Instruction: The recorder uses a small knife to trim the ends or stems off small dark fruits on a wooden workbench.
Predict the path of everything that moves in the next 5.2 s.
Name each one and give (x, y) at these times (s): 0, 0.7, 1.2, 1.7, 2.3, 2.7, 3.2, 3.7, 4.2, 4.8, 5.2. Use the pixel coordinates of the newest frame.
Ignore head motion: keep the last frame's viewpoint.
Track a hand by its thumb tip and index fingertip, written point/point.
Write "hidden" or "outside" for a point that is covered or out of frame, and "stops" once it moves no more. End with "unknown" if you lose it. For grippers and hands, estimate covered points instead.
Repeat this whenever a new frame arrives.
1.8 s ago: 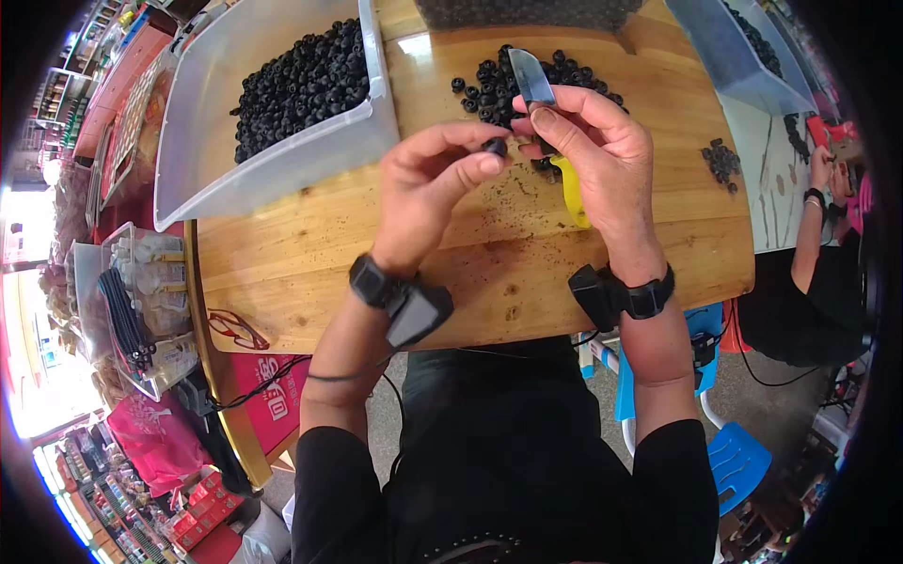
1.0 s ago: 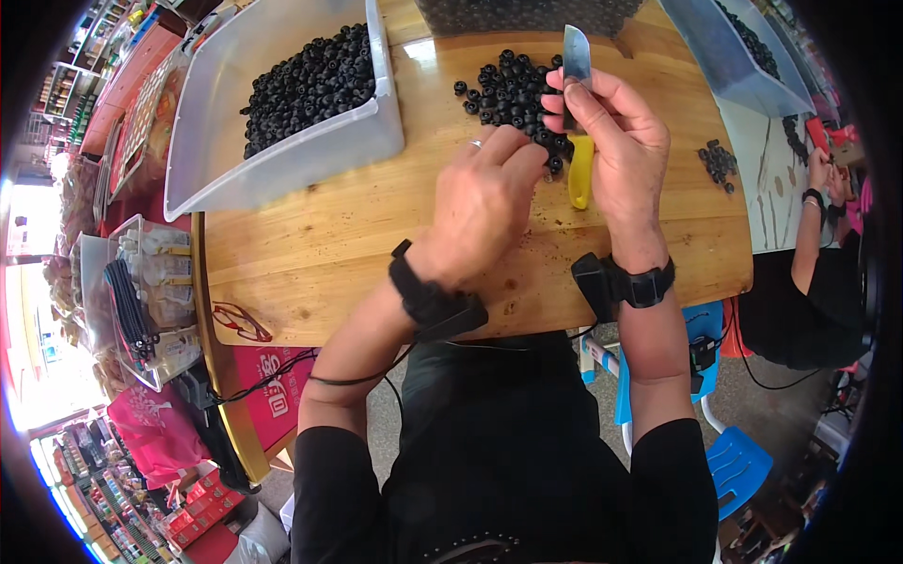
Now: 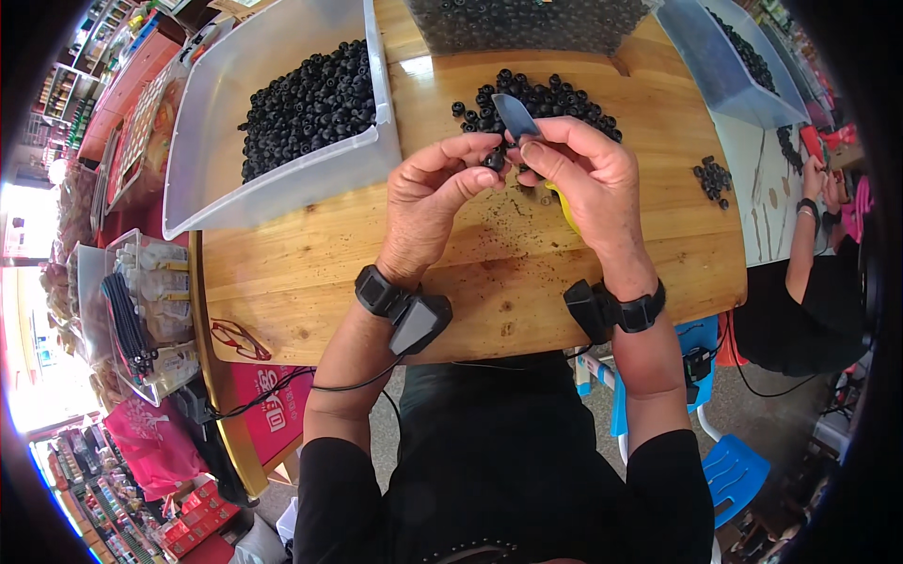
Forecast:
small knife with yellow handle: (536, 158) (517, 154) (527, 154) (525, 149) (524, 148) (539, 148) (529, 148) stops
left hand: (489, 174)/(490, 142) (494, 174)/(496, 142) (499, 180)/(501, 149) stops
right hand: (528, 149)/(518, 129) (513, 160)/(504, 143) (522, 157)/(513, 138) (522, 149)/(517, 133) (520, 149)/(513, 132) (535, 142)/(525, 122) (525, 150)/(521, 133) (517, 159)/(513, 144) (520, 157)/(512, 140) unknown

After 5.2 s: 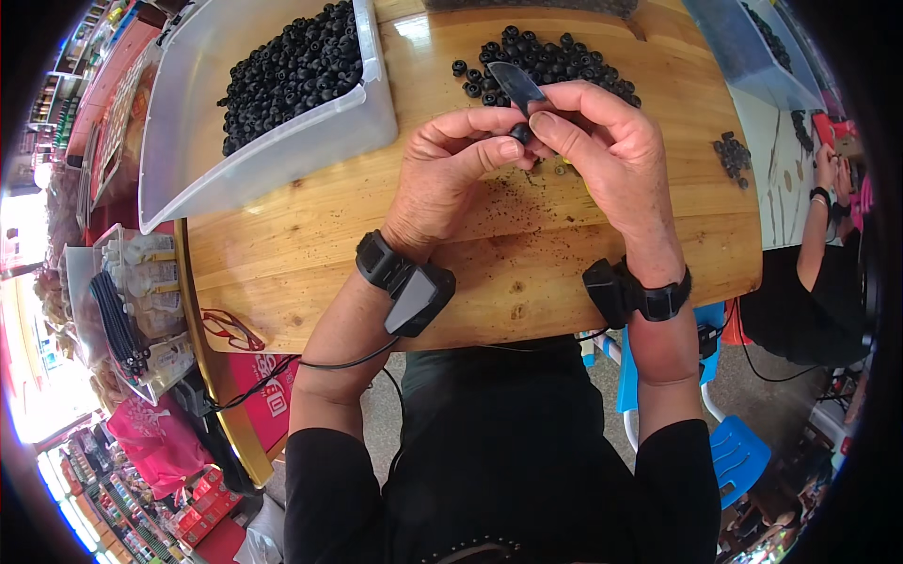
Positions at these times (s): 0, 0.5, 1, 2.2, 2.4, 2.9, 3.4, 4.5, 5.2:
small knife with yellow handle: (543, 117) (530, 124) (543, 115) (567, 103) (563, 99) (566, 100) (608, 100) (545, 118) (529, 114)
small dark round fruit: (521, 134) (510, 128) (519, 133) (518, 134) (532, 148) hidden hidden hidden hidden
small dark round fruit: (532, 159) (532, 159) (532, 159) (532, 159) (532, 159) (532, 159) (529, 158) (511, 115) (512, 122)
left hand: (511, 149)/(520, 115) (508, 139)/(512, 116) (513, 147)/(517, 117) (511, 151)/(525, 114) (526, 166)/(540, 128) (269, 40)/(253, 14) (524, 166)/(533, 136) (507, 128)/(513, 104) (515, 139)/(519, 116)
right hand: (540, 120)/(530, 99) (524, 123)/(520, 103) (536, 119)/(527, 105) (561, 95)/(553, 83) (560, 93)/(549, 80) (557, 91)/(548, 71) (602, 62)/(590, 47) (540, 111)/(524, 92) (529, 112)/(520, 96)

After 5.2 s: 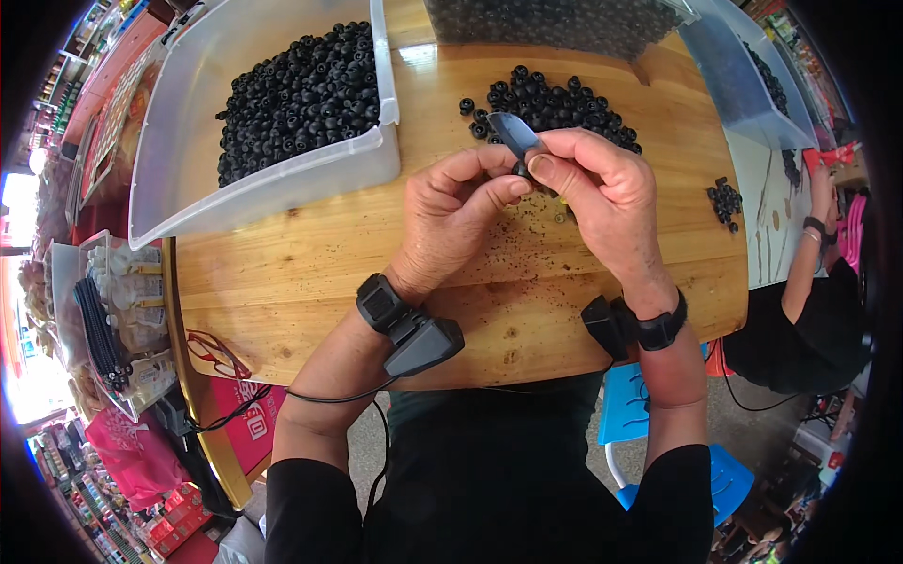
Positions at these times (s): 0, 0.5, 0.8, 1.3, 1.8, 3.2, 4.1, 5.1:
small knife with yellow handle: (539, 164) (554, 162) (544, 171) (552, 160) (548, 162) (595, 145) (601, 129) (560, 162)
small dark round fruit: (521, 169) (531, 175) (520, 175) (533, 177) (533, 186) (359, 85) hidden hidden
left hand: (521, 187)/(527, 164) (528, 191)/(534, 164) (524, 192)/(528, 161) (530, 195)/(535, 166) (529, 200)/(534, 170) (398, 122)/(358, 63) (527, 174)/(532, 154) (492, 149)/(520, 137)
right hand: (539, 161)/(532, 144) (549, 166)/(540, 147) (538, 170)/(530, 148) (549, 163)/(543, 146) (546, 162)/(542, 147) (587, 126)/(577, 107) (595, 113)/(585, 99) (555, 163)/(548, 144)

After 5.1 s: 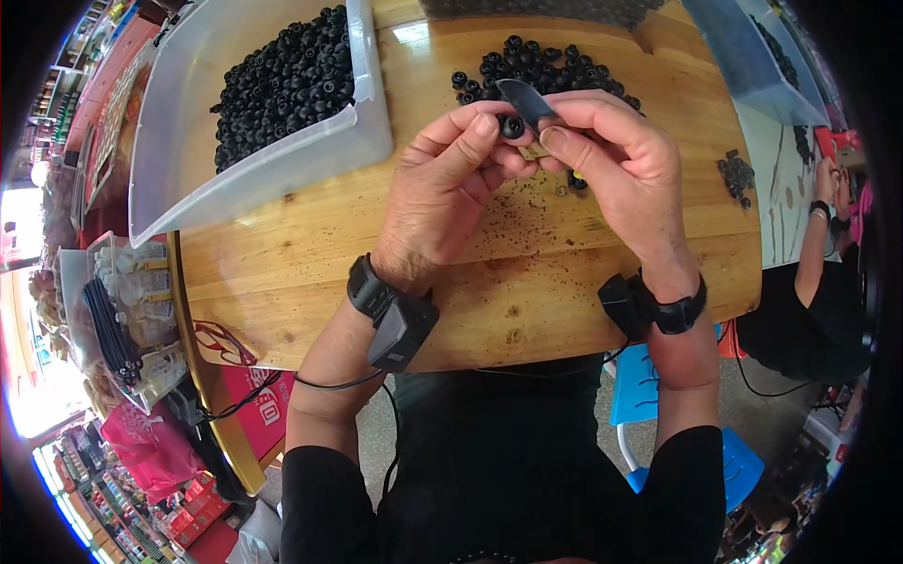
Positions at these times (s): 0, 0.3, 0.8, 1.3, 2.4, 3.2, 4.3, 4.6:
small knife with yellow handle: (555, 131) (550, 131) (555, 126) (550, 133) (547, 137) (546, 137) (581, 128) (580, 126)
small dark round fruit: (512, 127) (524, 139) (527, 136) (524, 140) (531, 154) (536, 161) (536, 154) (530, 155)
left hand: (482, 122)/(511, 108) (504, 135)/(523, 118) (503, 136)/(530, 123) (502, 136)/(531, 127) (534, 168)/(545, 151) (537, 177)/(546, 158) (540, 175)/(565, 130) (539, 181)/(548, 134)
right hand: (548, 133)/(540, 113) (546, 131)/(540, 111) (552, 125)/(548, 104) (547, 131)/(539, 112) (546, 140)/(538, 126) (544, 134)/(539, 123) (574, 111)/(558, 98) (568, 110)/(554, 93)

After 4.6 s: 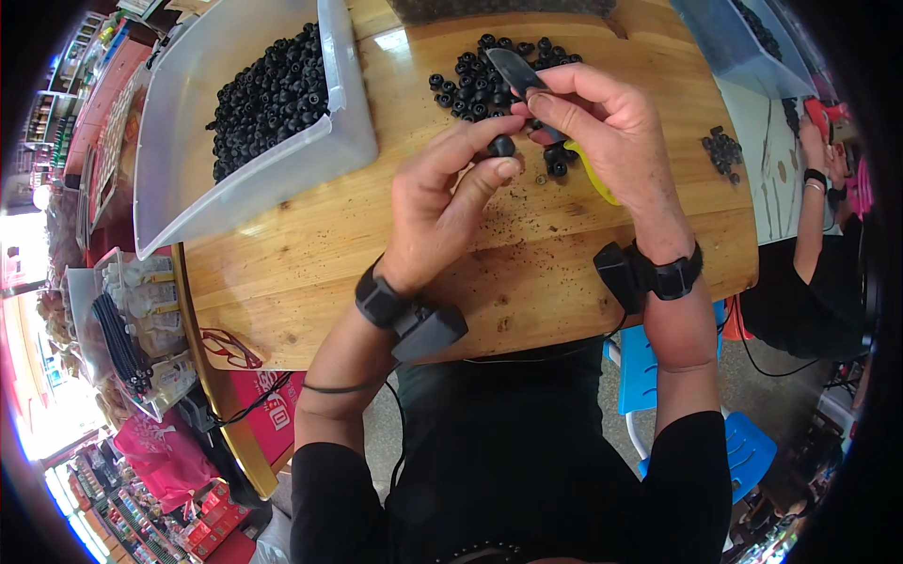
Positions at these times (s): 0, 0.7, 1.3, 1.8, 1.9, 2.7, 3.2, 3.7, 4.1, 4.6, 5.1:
small knife with yellow handle: (549, 114) (557, 107) (571, 90) (561, 98) (555, 101) (523, 131) (527, 113) (524, 120) (518, 120) (539, 115) (524, 130)
small dark round fruit: (557, 168) (557, 168) (552, 164) (520, 162) (517, 160) (495, 136) (511, 143) (500, 133) stops
left hand: (512, 170)/(516, 124) (466, 143)/(482, 113) (547, 174)/(545, 160) (516, 170)/(520, 143) (514, 168)/(517, 142) (502, 153)/(498, 120) (509, 160)/(511, 128) (502, 147)/(501, 121) (504, 147)/(504, 121) (508, 158)/(517, 117) (507, 153)/(510, 120)
right hand: (535, 100)/(521, 85) (541, 83)/(526, 69) (558, 70)/(545, 54) (548, 84)/(537, 71) (547, 90)/(534, 74) (518, 126)/(506, 103) (518, 115)/(508, 104) (518, 130)/(506, 111) (513, 117)/(509, 104) (532, 107)/(514, 96) (520, 130)/(510, 112)

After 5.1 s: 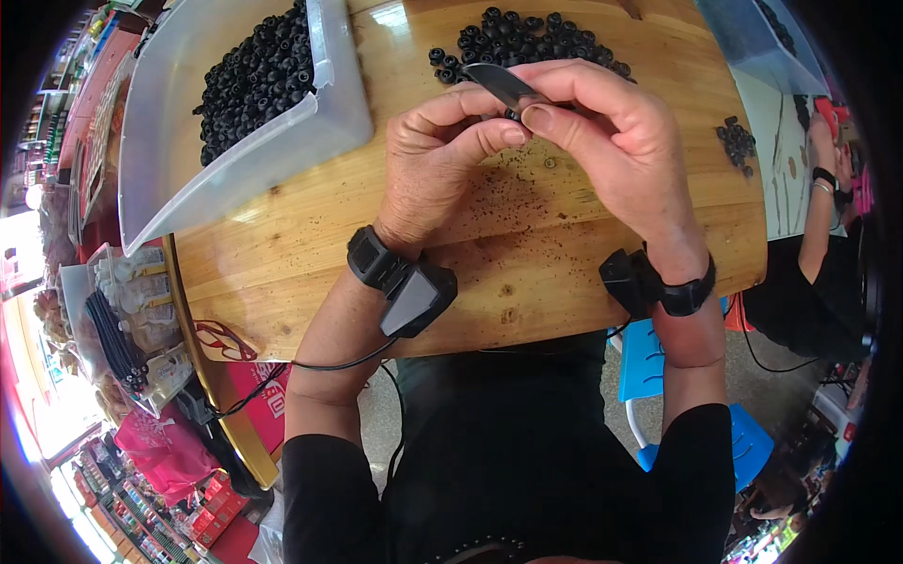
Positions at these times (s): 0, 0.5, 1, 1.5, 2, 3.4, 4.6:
small knife with yellow handle: (538, 110) (559, 87) (586, 78) (586, 71) (582, 85) (554, 86) (546, 95)
small dark round fruit: (512, 116) (522, 116) (277, 30) hidden hidden hidden hidden
left hand: (516, 134)/(520, 98) (519, 134)/(527, 90) (297, 50)/outside (495, 122)/(499, 97) (468, 114)/(468, 95) (507, 118)/(520, 82) (502, 120)/(520, 97)
right hand: (533, 109)/(522, 90) (555, 86)/(536, 69) (573, 49)/(559, 39) (577, 50)/(560, 41) (570, 61)/(556, 50) (553, 86)/(539, 68) (541, 96)/(530, 77)

